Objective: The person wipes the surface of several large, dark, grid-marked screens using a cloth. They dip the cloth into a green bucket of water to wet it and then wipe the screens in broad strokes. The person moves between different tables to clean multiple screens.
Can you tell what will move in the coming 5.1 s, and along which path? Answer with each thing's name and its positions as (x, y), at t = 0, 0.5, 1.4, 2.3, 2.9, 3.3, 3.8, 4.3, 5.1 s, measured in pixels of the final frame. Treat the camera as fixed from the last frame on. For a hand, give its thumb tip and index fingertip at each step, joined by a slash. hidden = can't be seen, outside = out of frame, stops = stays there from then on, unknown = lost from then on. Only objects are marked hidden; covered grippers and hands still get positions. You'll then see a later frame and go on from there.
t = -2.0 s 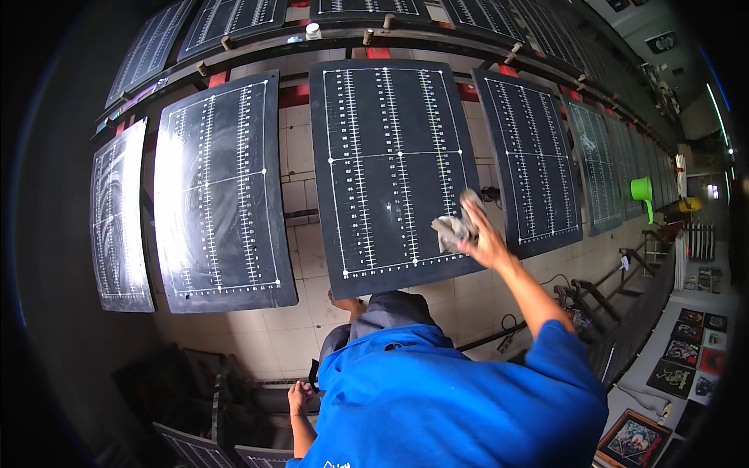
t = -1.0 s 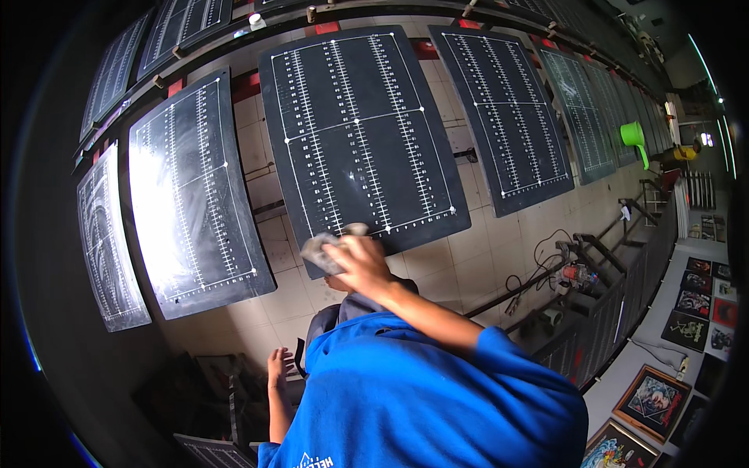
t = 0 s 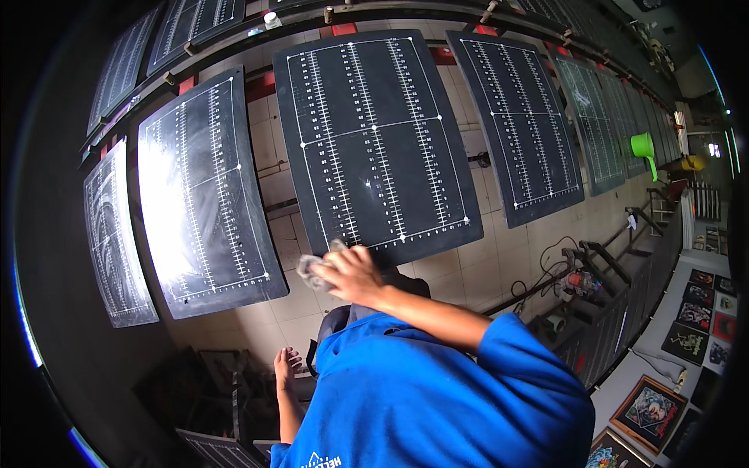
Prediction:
light grey cloth: (318, 268) (301, 222) (375, 70) (302, 224) (336, 101) (472, 170) (492, 238) (308, 266) (441, 108)
left hand: (285, 349)/(293, 351) (281, 352)/(289, 353) (327, 380)/(334, 383) (328, 361)/(335, 359) (322, 370)/(329, 373) (301, 364)/(308, 365) (286, 372)/(292, 373) (267, 341)/(274, 341) (298, 363)/(306, 368)
right hand: (332, 273)/(334, 263) (318, 231)/(311, 213) (373, 92)/(377, 79) (324, 226)/(306, 220) (350, 120)/(349, 114) (450, 188)/(457, 180) (475, 247)/(484, 238) (322, 285)/(311, 270) (435, 115)/(449, 104)

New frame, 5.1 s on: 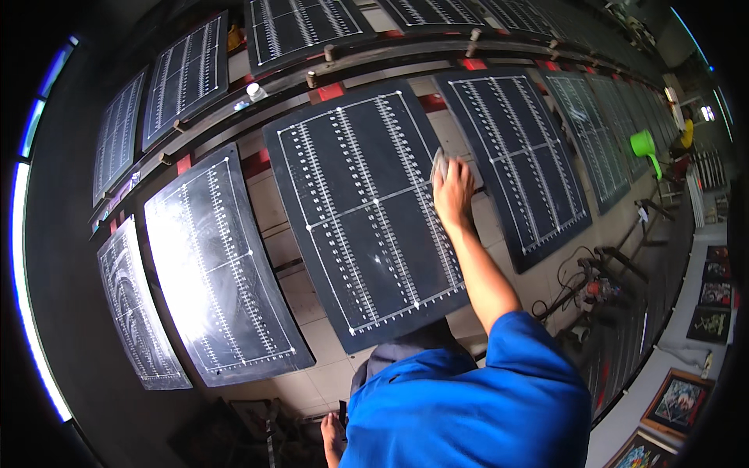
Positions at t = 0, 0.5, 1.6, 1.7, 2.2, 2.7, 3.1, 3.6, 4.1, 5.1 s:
light grey cloth: (442, 165) (276, 134) (232, 361) (276, 358) (248, 362) (204, 341) (185, 269) (250, 209) (215, 265) (196, 375)
left hand: (329, 412)/(337, 416) (347, 435)/(355, 437) (246, 421)/(251, 422) (248, 423)/(253, 425) (226, 418)/(232, 420) (236, 422)/(241, 425) (242, 423)/(247, 423) (264, 440)/(269, 443) (247, 424)/(253, 427) (264, 420)/(270, 421)
right hand: (438, 173)/(450, 159) (264, 136)/(265, 129) (238, 377)/(225, 371) (267, 364)/(259, 358) (247, 374)/(238, 365) (208, 354)/(196, 345) (187, 279)/(184, 271) (238, 213)/(242, 200) (217, 279)/(206, 269) (201, 375)/(191, 369)

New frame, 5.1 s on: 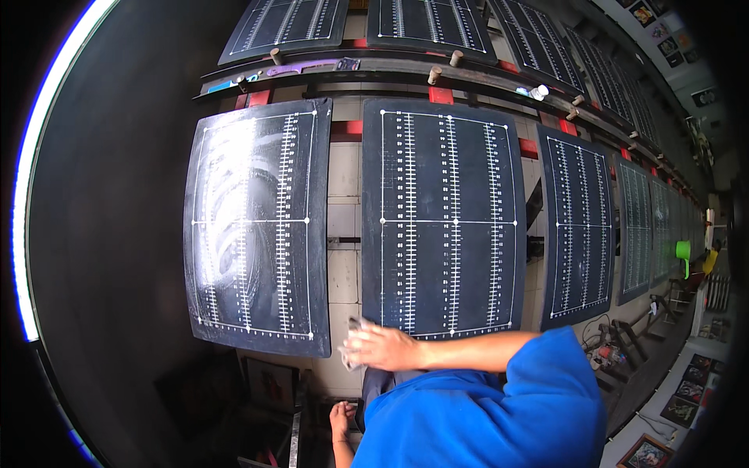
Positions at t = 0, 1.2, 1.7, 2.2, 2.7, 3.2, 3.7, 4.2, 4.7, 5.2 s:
light grey cloth: (353, 344) (513, 373) (352, 378) (338, 365) (338, 339) (342, 286) (340, 245) (338, 188) (465, 114) (369, 185)
left hand: (340, 401)/(347, 402) (320, 382)/(325, 385) (301, 396)/(307, 399) (290, 400)/(298, 403) (293, 399)/(300, 402) (305, 392)/(312, 394) (319, 408)/(326, 410) (314, 402)/(321, 402) (329, 430)/(338, 436) (277, 387)/(282, 388)
right hand: (361, 344)/(348, 336) (511, 370)/(523, 360) (360, 372)/(358, 356) (348, 366)/(343, 354) (342, 346)/(336, 329) (360, 298)/(360, 287) (359, 260)/(354, 252) (351, 192)/(349, 177) (453, 123)/(464, 110) (370, 205)/(365, 182)

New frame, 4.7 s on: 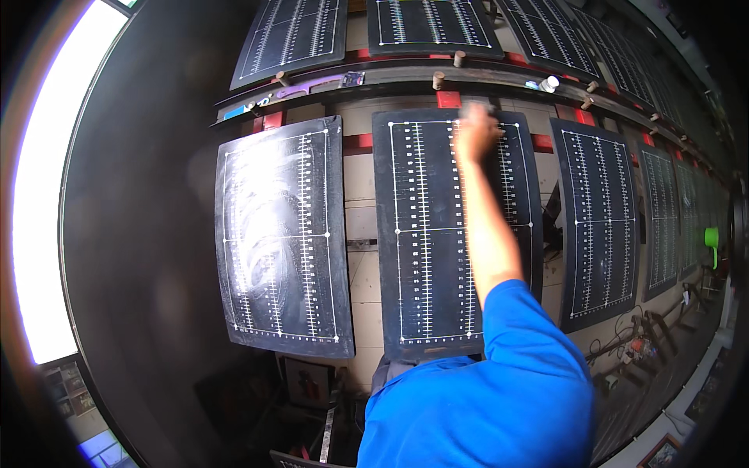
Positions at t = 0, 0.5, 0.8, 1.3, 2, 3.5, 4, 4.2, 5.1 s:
light grey cloth: (476, 115) (385, 195) (389, 347) (228, 318) (227, 302) (363, 334) (230, 205) (274, 275) (276, 164)
left hand: (357, 424)/(365, 429) (310, 383)/(315, 384) (267, 376)/(273, 377) (248, 362)/(253, 363) (261, 378)/(267, 380) (254, 361)/(260, 365) (262, 384)/(268, 387) (263, 385)/(270, 388) (253, 373)/(258, 375)
right hand: (465, 124)/(474, 111) (387, 214)/(381, 192) (388, 339)/(396, 322) (234, 330)/(226, 318) (231, 313)/(219, 297) (355, 329)/(368, 316) (229, 215)/(227, 202) (270, 267)/(271, 252) (270, 175)/(276, 165)

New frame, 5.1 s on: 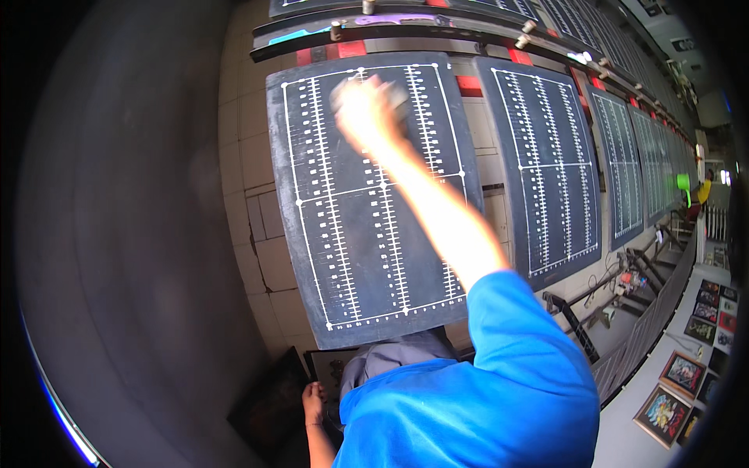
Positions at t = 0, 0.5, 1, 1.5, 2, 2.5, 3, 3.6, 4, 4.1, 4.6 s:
light grey cloth: (370, 99) (454, 69) (433, 279) (475, 265) (400, 301) (319, 318) (314, 115) (431, 61) (289, 159) (309, 273) (327, 258)
left hand: (315, 382)/(320, 383) (316, 382)/(320, 383) (313, 368)/(319, 370) (313, 391)/(312, 390) (315, 391)/(321, 392) (309, 384)/(316, 384) (327, 387)/(333, 387) (359, 410)/(367, 412) (340, 395)/(347, 394) (340, 390)/(346, 388) (315, 395)/(321, 394)
right hand: (361, 112)/(368, 101) (441, 89)/(445, 70) (403, 301)/(408, 281) (455, 280)/(460, 265) (398, 314)/(393, 301) (331, 332)/(311, 316) (310, 130)/(312, 112) (400, 65)/(409, 48) (281, 190)/(268, 167) (309, 294)/(288, 279) (333, 292)/(323, 280)

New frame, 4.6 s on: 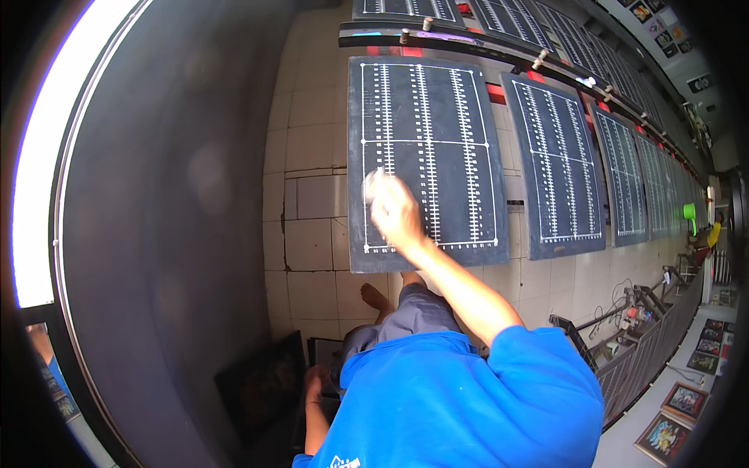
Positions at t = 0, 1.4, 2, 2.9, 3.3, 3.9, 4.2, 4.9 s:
light grey cloth: (378, 187) (468, 288) (518, 291) (523, 422) (523, 422) hidden hidden hidden
dark brown cloth: hidden (550, 430) (550, 430) (550, 430) (558, 433) (652, 364) (665, 339) (690, 285)
left hand: (317, 365)/(323, 366) (344, 340)/(344, 346) (455, 294)/(448, 294) (515, 336)/(512, 335) (579, 326)/(576, 325) (648, 348)/(644, 350) (656, 334)/(653, 338) (681, 264)/(682, 266)
right hand: (379, 212)/(375, 196) (487, 281)/(482, 273) (558, 280)/(543, 264) (530, 439)/(525, 453) (548, 437)/(546, 439) (644, 379)/(646, 366) (659, 352)/(658, 347) (690, 298)/(691, 295)

